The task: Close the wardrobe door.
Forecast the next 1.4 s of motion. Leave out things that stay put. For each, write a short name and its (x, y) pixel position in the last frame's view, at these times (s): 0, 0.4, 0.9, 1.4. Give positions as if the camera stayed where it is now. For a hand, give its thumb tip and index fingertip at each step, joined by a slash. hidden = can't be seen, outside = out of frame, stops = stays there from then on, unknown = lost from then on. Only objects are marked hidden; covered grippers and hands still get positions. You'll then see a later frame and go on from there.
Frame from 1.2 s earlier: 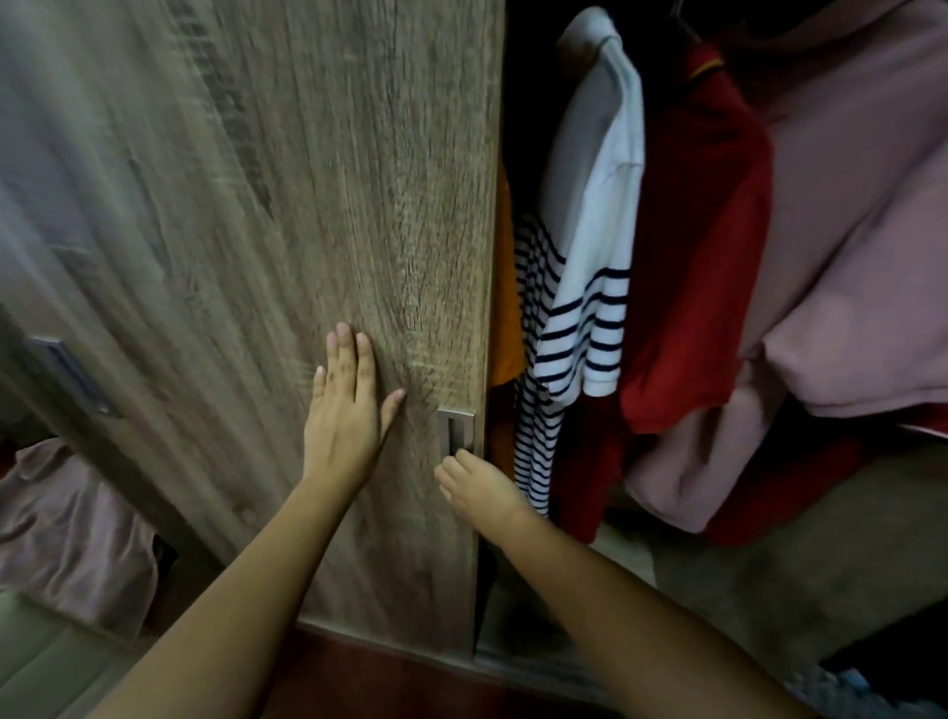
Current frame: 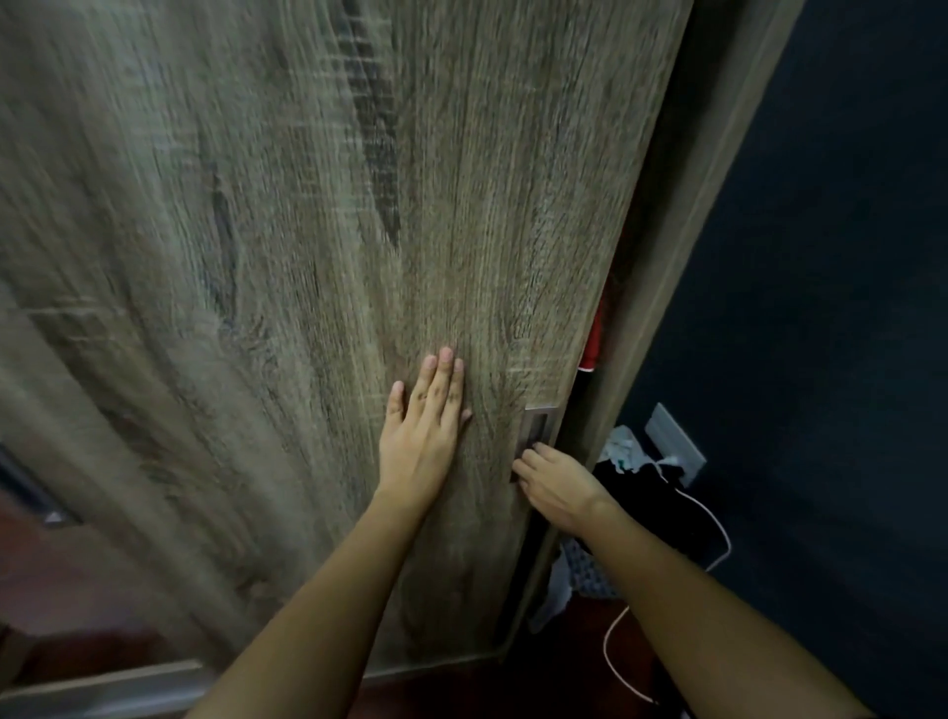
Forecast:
wooden sliding wardrobe door: (341, 319) (376, 320) (382, 324) (368, 328)
left hand: (467, 405)/(451, 357) (503, 401)/(490, 356) (507, 405)/(498, 358) (427, 466)/(419, 404)
right hand: (531, 481)/(520, 462) (555, 478)/(545, 459) (562, 479)/(547, 458) (506, 461)/(518, 449)

